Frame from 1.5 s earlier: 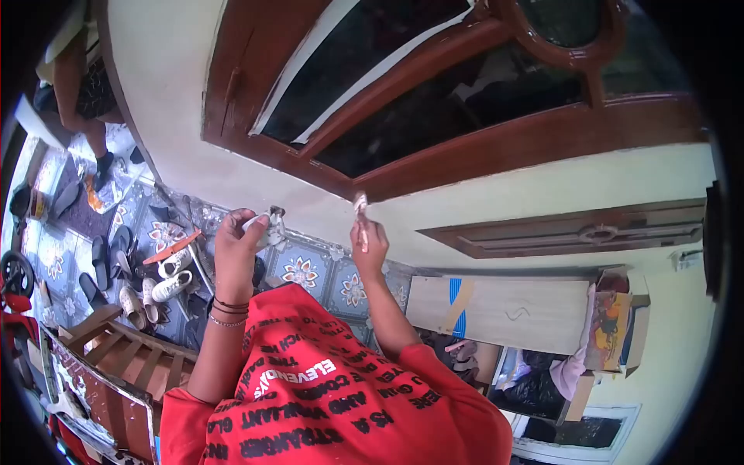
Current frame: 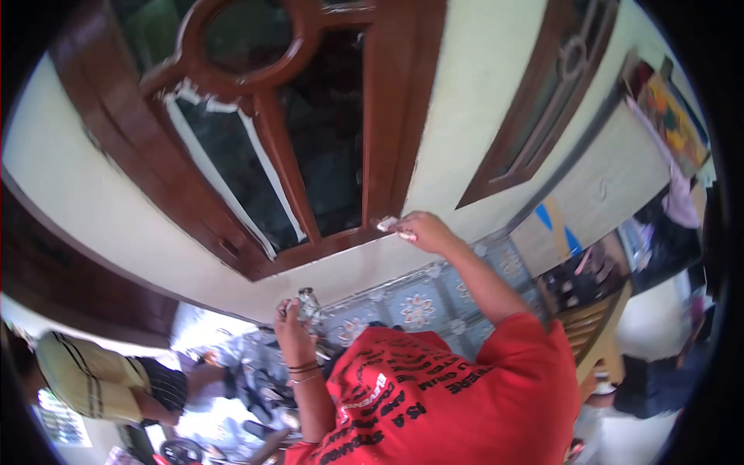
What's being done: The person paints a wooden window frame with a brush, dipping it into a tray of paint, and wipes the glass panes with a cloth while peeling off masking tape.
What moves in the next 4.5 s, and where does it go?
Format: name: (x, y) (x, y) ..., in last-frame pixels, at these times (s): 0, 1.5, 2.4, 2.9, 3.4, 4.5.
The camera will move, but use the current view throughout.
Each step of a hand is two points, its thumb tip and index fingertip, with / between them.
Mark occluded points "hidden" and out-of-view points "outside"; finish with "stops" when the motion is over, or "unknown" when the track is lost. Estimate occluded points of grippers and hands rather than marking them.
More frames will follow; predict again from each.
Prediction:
small paintbrush with red-tipped handle: (396, 228) (406, 260) (343, 264) (301, 291) (318, 276) (351, 242)
paint-stained cloth: (306, 307) (314, 305) (292, 343) (286, 395) (300, 380) (301, 311)
left hand: (295, 303)/(291, 301) (297, 300)/(298, 295) (266, 333)/(263, 326) (259, 397)/(261, 392) (267, 381)/(267, 374) (281, 293)/(278, 290)
right hand: (405, 234)/(395, 230) (414, 274)/(404, 260) (348, 269)/(344, 262) (307, 294)/(303, 288) (324, 278)/(320, 273) (359, 245)/(354, 237)

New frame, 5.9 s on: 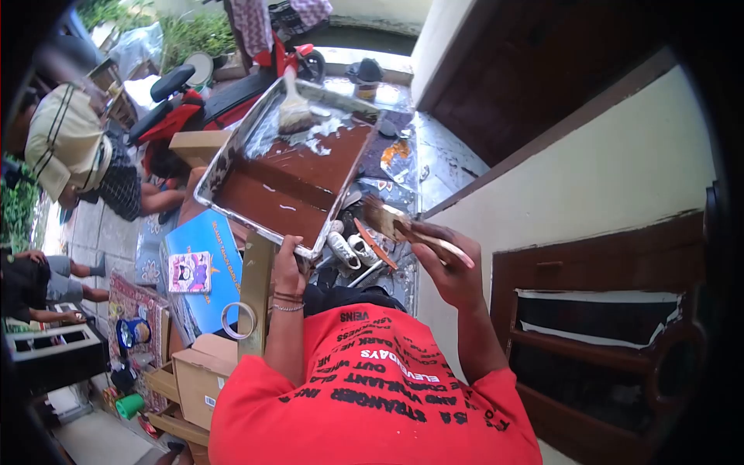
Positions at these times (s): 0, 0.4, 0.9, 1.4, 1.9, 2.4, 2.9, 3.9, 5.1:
small paintbrush with red-tipped handle: (416, 232) (393, 155) (463, 166) hidden hidden hidden hidden hidden hidden
rectangular paint tray: (291, 165) (398, 125) (441, 131) (456, 135) (522, 172) (549, 184) (514, 153) (530, 153) (535, 135)
left hand: (295, 237)/(300, 237) (343, 219)/(345, 209) (354, 233)/(345, 199) (362, 198)/(362, 177) (382, 219)/(380, 201) (387, 211)/(398, 205) (370, 193)/(384, 192) (387, 187)/(396, 188) (391, 186)/(395, 174)
right hand: (418, 246)/(419, 227) (392, 155)/(394, 148) (459, 168)/(463, 161) unknown

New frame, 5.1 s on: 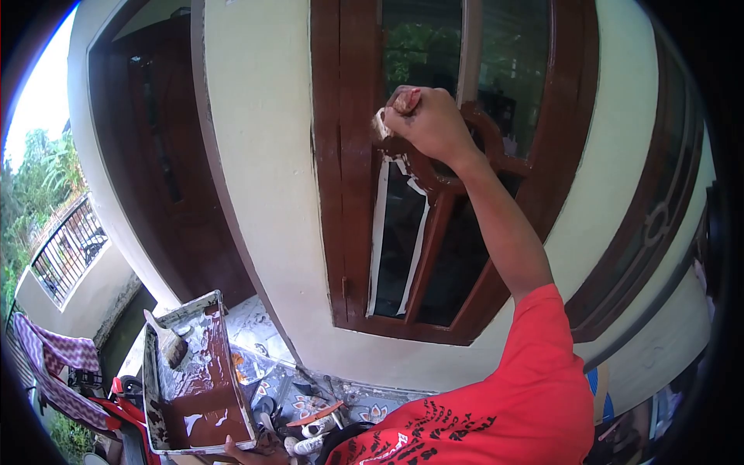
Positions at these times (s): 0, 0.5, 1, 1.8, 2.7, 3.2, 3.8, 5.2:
small paintbrush with red-tipped handle: (395, 112) (424, 17) (411, 39) (398, 103) (417, 76) (412, 106) (472, 57) (407, 104)
rectangular paint tray: (198, 375) (197, 375) (197, 377) (197, 377) (197, 373) (199, 373) (193, 365) (182, 382)
left hand: (233, 440)/(227, 429) (247, 435)/(234, 429) (230, 441)/(237, 429) (225, 436)/(236, 427) (219, 448)/(240, 429) (226, 452)/(239, 441) (222, 439)/(221, 432) (218, 443)/(208, 440)
right hand: (391, 114)/(403, 119) (417, 12)/(416, 13) (402, 34)/(405, 33) (402, 103)/(413, 97) (419, 79)/(408, 75) (425, 112)/(414, 111) (470, 51)/(489, 57) (419, 96)/(418, 91)

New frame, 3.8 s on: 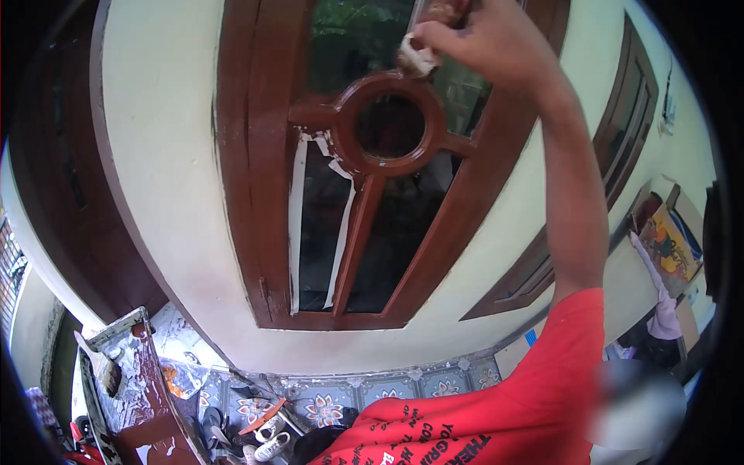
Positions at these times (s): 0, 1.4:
small paintbrush with red-tipped handle: (430, 33) (342, 78)
rectangular paint tray: (134, 393) (129, 415)
right hand: (431, 26)/(448, 35) (357, 70)/(356, 65)

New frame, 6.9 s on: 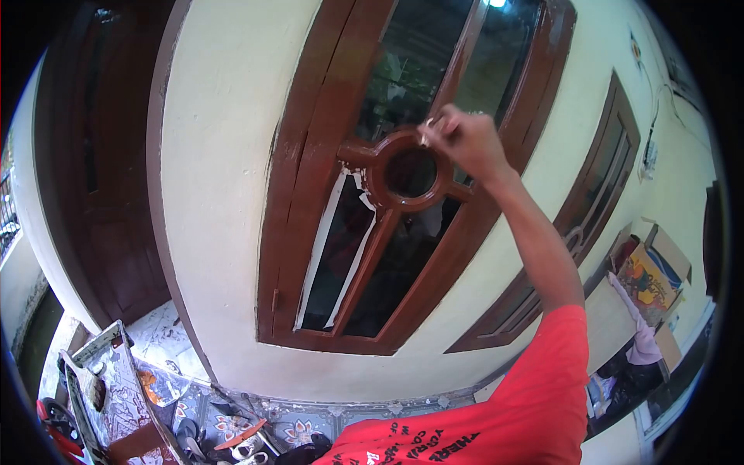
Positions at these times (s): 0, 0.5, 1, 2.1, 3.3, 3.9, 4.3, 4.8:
small paintbrush with red-tipped handle: hidden hidden (489, 85) (521, 93) (517, 132) (324, 397) outside outside
rectangular paint tray: hidden hidden (99, 386) (169, 370) (213, 363) outside outside outside

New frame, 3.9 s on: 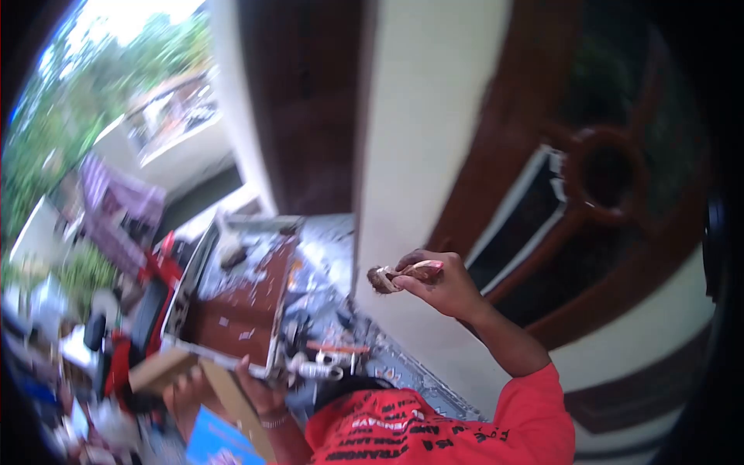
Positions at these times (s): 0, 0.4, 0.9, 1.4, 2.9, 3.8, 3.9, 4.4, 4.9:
small paintbrush with red-tipped handle: (402, 276) (264, 348) (257, 359) (257, 359) hidden hidden hidden hidden hidden
paint-stained cloth: hidden hidden hidden hidden (372, 296) (518, 297) (497, 307) (501, 324) (589, 253)
rectangular paint tray: (236, 293) (228, 329) (220, 353) (214, 360) (241, 347) hidden hidden hidden hidden
left hand: (254, 364)/(251, 355) (258, 385)/(266, 376) (258, 400)/(262, 391) (255, 392)/(259, 387) (356, 274)/(351, 266) (522, 280)/(523, 278) (519, 278)/(518, 276) (530, 282)/(531, 265) (598, 206)/(594, 189)
right hand: (398, 281)/(399, 269) (271, 341)/(269, 338) (348, 336)/(346, 338) (372, 328)/(370, 330) (380, 313)/(372, 316) (530, 306)/(535, 300) (508, 308)/(514, 293) (507, 317)/(490, 282) (600, 242)/(598, 216)

